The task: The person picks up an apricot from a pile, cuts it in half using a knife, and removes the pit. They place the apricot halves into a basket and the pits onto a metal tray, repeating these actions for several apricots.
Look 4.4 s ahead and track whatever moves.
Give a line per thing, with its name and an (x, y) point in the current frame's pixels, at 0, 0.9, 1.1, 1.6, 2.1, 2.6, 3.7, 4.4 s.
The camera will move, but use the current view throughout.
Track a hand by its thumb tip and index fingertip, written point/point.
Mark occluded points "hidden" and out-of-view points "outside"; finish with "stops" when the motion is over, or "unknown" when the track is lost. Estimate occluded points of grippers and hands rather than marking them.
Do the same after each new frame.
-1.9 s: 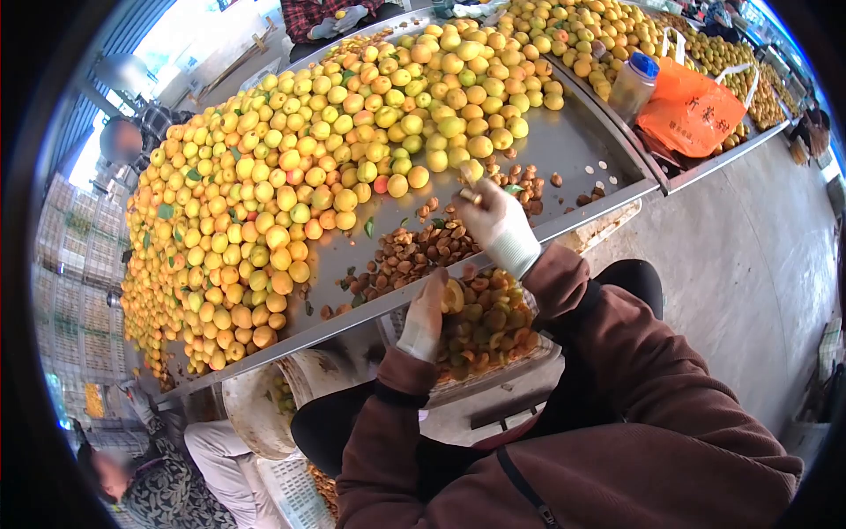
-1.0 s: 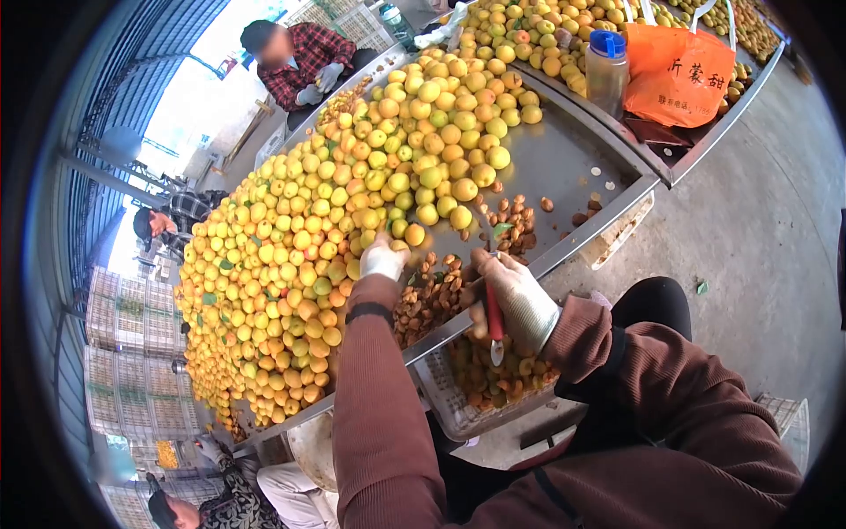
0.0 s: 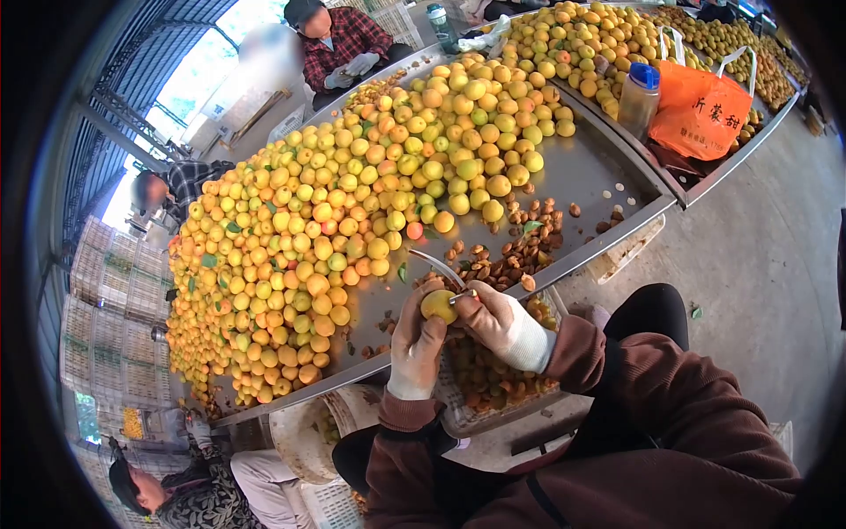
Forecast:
curved knife with red handle: (465, 292) (449, 311) (455, 309) (453, 309) (445, 306) (443, 312) (439, 319) (430, 318)
yellow apricot: (439, 307) (413, 299) (422, 294) (428, 292) (412, 290) (416, 297) (416, 303) (400, 304)
left hand: (437, 319)/(437, 285) (407, 313)/(402, 282) (418, 309)/(412, 277) (432, 302)/(421, 277) (397, 292)/(413, 276) (410, 296)/(412, 278) (381, 296)/(421, 280) (367, 306)/(419, 298)
right hand: (462, 300)/(459, 305) (441, 325)/(447, 317) (445, 325)/(451, 313) (443, 323)/(453, 311) (436, 320)/(445, 305) (438, 324)/(450, 309) (436, 331)/(441, 305) (430, 331)/(440, 311)

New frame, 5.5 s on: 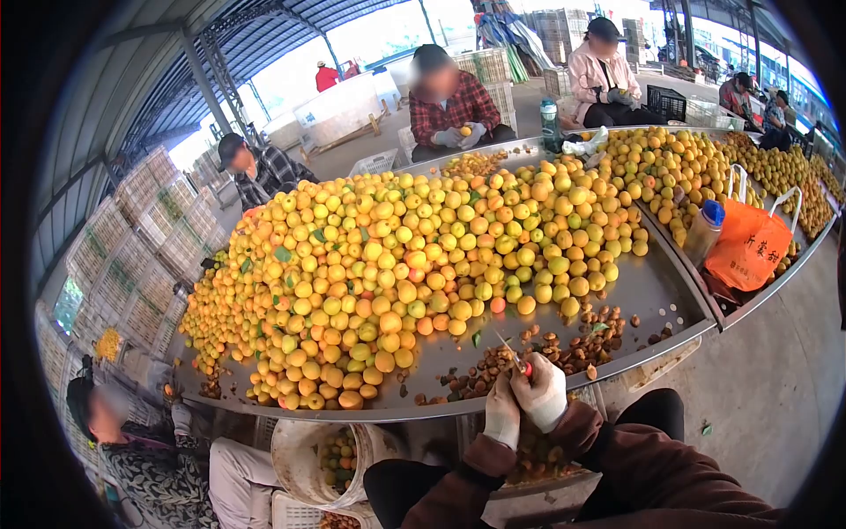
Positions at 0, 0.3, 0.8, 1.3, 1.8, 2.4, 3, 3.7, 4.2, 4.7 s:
curved knife with red handle: (522, 364) (514, 393) (562, 332) (533, 360) (514, 380) (530, 360) (581, 338) (585, 328) (518, 393) (530, 400)
yellow apricot: hidden hidden (513, 388) (509, 387) (510, 389) (510, 390) (537, 393) (538, 391) hidden hidden
left hand: (503, 374)/(512, 369) (500, 384)/(514, 379) (495, 369)/(523, 384) (492, 369)/(512, 380) (479, 372)/(505, 369) (490, 374)/(513, 377) (516, 374)/(543, 378) (543, 387)/(531, 369) (545, 383)/(544, 373) (511, 368)/(531, 370)
right hand: (518, 370)/(525, 370) (512, 395)/(518, 383) (551, 347)/(543, 347) (523, 371)/(532, 369) (502, 393)/(510, 378) (518, 369)/(523, 362) (549, 334)/(551, 343) (559, 329)/(564, 348) (503, 392)/(509, 389) (529, 404)/(533, 385)

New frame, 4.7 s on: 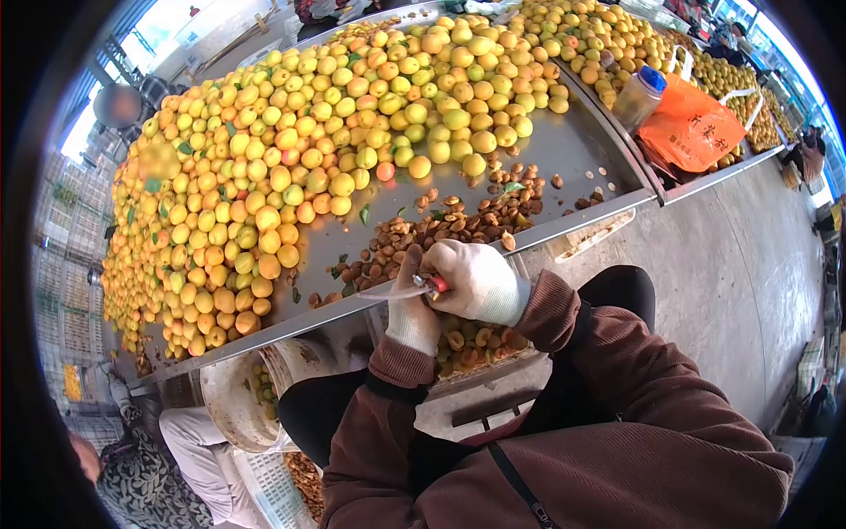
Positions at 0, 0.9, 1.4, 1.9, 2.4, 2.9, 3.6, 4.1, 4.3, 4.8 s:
curved knife with red handle: (431, 286) (479, 188) (483, 184) (457, 227) (430, 237) (421, 242) (400, 267) (406, 304) (394, 325) (412, 341)
yellow-orange apricot: hidden (347, 194) (413, 177) (430, 243) (403, 251) (389, 256) (358, 257) (370, 279) (367, 307) (378, 321)
left hand: (403, 246)/(429, 246) (360, 199)/(343, 179) (419, 173)/(409, 167) (428, 250)/(426, 220) (386, 250)/(405, 233) (398, 260)/(390, 242) (339, 264)/(350, 229) (376, 286)/(357, 252) (361, 314)/(379, 284) (344, 327)/(384, 301)
right hand: (431, 291)/(432, 265) (467, 199)/(478, 192) (486, 198)/(471, 202) (461, 247)/(447, 236) (431, 251)/(427, 247) (414, 254)/(423, 254) (399, 284)/(403, 276) (401, 322)/(401, 292) (386, 346)/(400, 321) (395, 359)/(407, 335)

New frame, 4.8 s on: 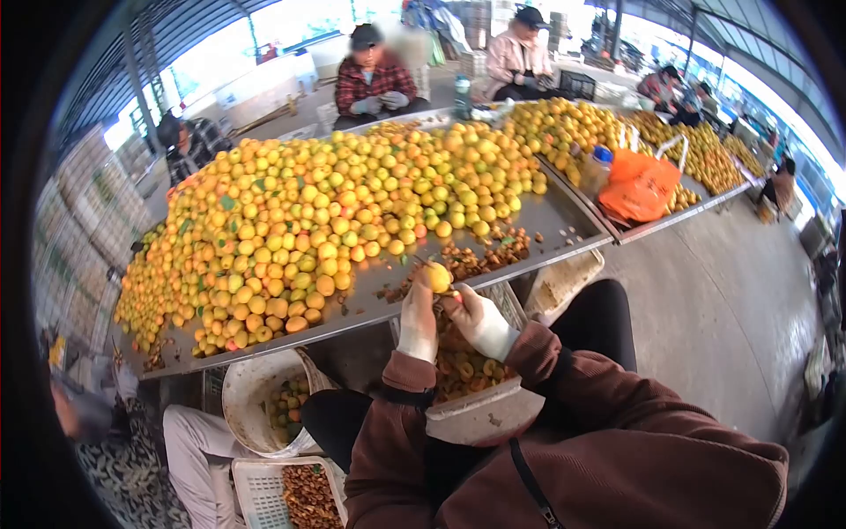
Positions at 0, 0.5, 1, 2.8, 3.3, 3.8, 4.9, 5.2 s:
curved knife with red handle: (453, 294) (433, 254) (435, 273) (445, 274) (461, 242) (463, 243) (497, 206) (493, 221)
yellow-orange apricot: (435, 278) (413, 241) (417, 245) hidden (427, 274) (444, 273) (452, 269) (454, 269)
left hand: (418, 273)/(437, 271) (412, 242)/(406, 232) (395, 240)/(430, 247) (457, 296)/(464, 291) (440, 274)/(428, 262) (449, 267)/(445, 263) (456, 263)/(453, 260) (465, 263)/(463, 259)
right hand: (444, 301)/(449, 295) (428, 264)/(433, 261) (433, 280)/(436, 261) (442, 279)/(447, 274) (452, 247)/(449, 254) (454, 244)/(451, 255) (480, 206)/(480, 222) (472, 213)/(472, 222)

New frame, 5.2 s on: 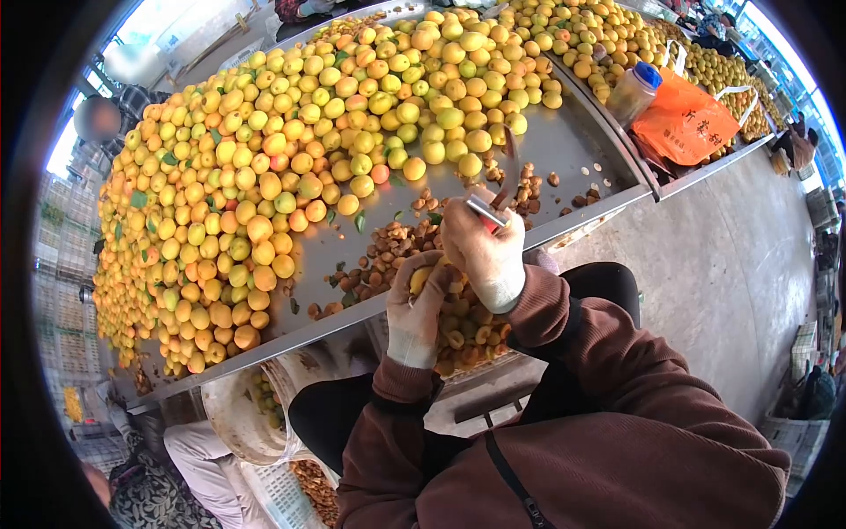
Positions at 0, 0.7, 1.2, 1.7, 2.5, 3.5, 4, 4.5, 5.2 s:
curved knife with red handle: (496, 212) (481, 187) (406, 269) (461, 191) (398, 174) (407, 247) (410, 253) (410, 268) (396, 267)
orange apricot: (414, 168) (414, 168) (414, 168) (414, 168) hidden (376, 265) (391, 268) (398, 275) (357, 265)
left hand: (444, 271)/(442, 256) (444, 298)/(441, 265) (408, 279)/(396, 254) (422, 280)/(431, 267) (435, 302)/(445, 283) (325, 272)/(370, 246) (352, 273)/(380, 248) (376, 283)/(385, 259) (315, 279)/(342, 244)
right hand: (453, 195)/(453, 213) (445, 185)/(461, 220) (405, 280)/(406, 250) (438, 205)/(451, 193) (405, 186)/(399, 164) (408, 262)/(397, 266) (402, 268)/(395, 270) (398, 286)/(409, 283) (388, 277)/(400, 275)

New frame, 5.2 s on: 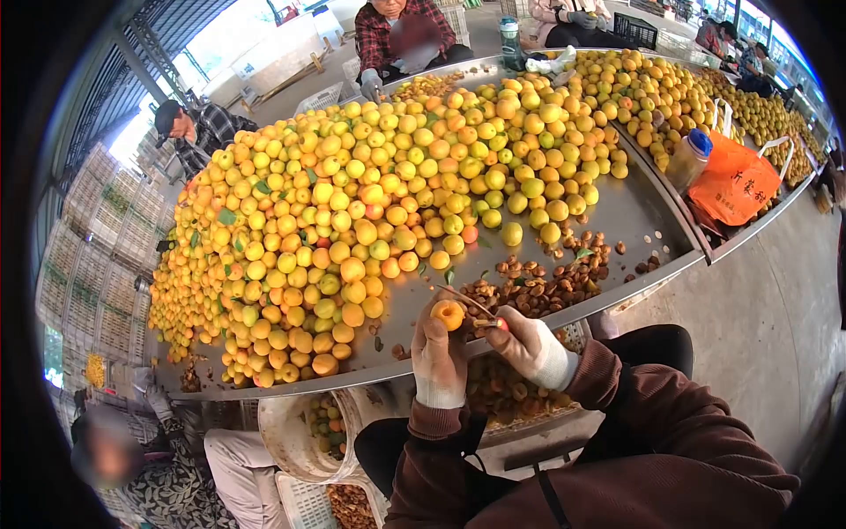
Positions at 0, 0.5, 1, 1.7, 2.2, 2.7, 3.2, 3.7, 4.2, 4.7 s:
curved knife with red handle: (496, 320) (498, 326) (494, 326) (497, 317) (492, 320) (486, 325) (493, 318) (490, 326) (502, 289) (522, 265)
orange apricot: (447, 315) (465, 310) (471, 309) (475, 301) (468, 302) (463, 310) (469, 302) (441, 307) (467, 315) (491, 322)
left hand: (430, 323)/(448, 296) (455, 316)/(456, 291) (447, 312)/(480, 298) (469, 307)/(460, 281) (450, 305)/(477, 297) (432, 309)/(477, 308) (452, 310)/(465, 299) (428, 310)/(455, 299) (492, 320)/(492, 311) (467, 311)/(495, 316)
right hand: (490, 328)/(497, 327) (489, 341)/(494, 321) (487, 339)/(495, 316) (490, 332)/(495, 318) (486, 334)/(488, 304) (482, 340)/(487, 312) (484, 331)/(489, 316) (486, 332)/(497, 316) (497, 301)/(502, 301) (513, 275)/(507, 285)

